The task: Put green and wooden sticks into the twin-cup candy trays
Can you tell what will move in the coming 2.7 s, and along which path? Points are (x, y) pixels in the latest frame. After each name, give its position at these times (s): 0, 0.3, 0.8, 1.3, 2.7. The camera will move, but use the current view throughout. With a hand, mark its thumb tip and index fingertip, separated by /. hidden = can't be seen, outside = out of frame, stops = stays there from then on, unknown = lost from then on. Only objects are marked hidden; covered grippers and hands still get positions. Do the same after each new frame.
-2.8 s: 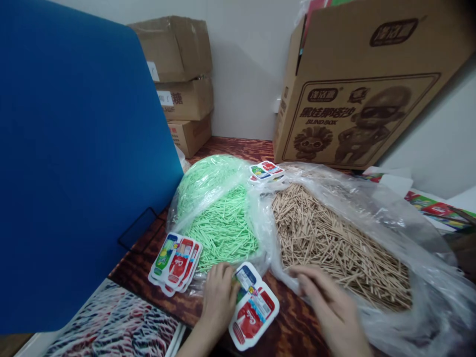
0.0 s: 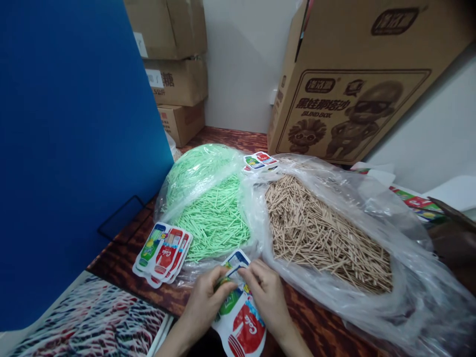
left hand: (233, 282)/(230, 288) (230, 282)/(224, 299) (228, 286)/(225, 296) (232, 283)/(225, 299) (231, 285)/(224, 301)
right hand: (241, 266)/(248, 287) (235, 224)/(228, 222) (254, 213)/(246, 212) (247, 214)/(238, 213) (234, 200)/(234, 201)

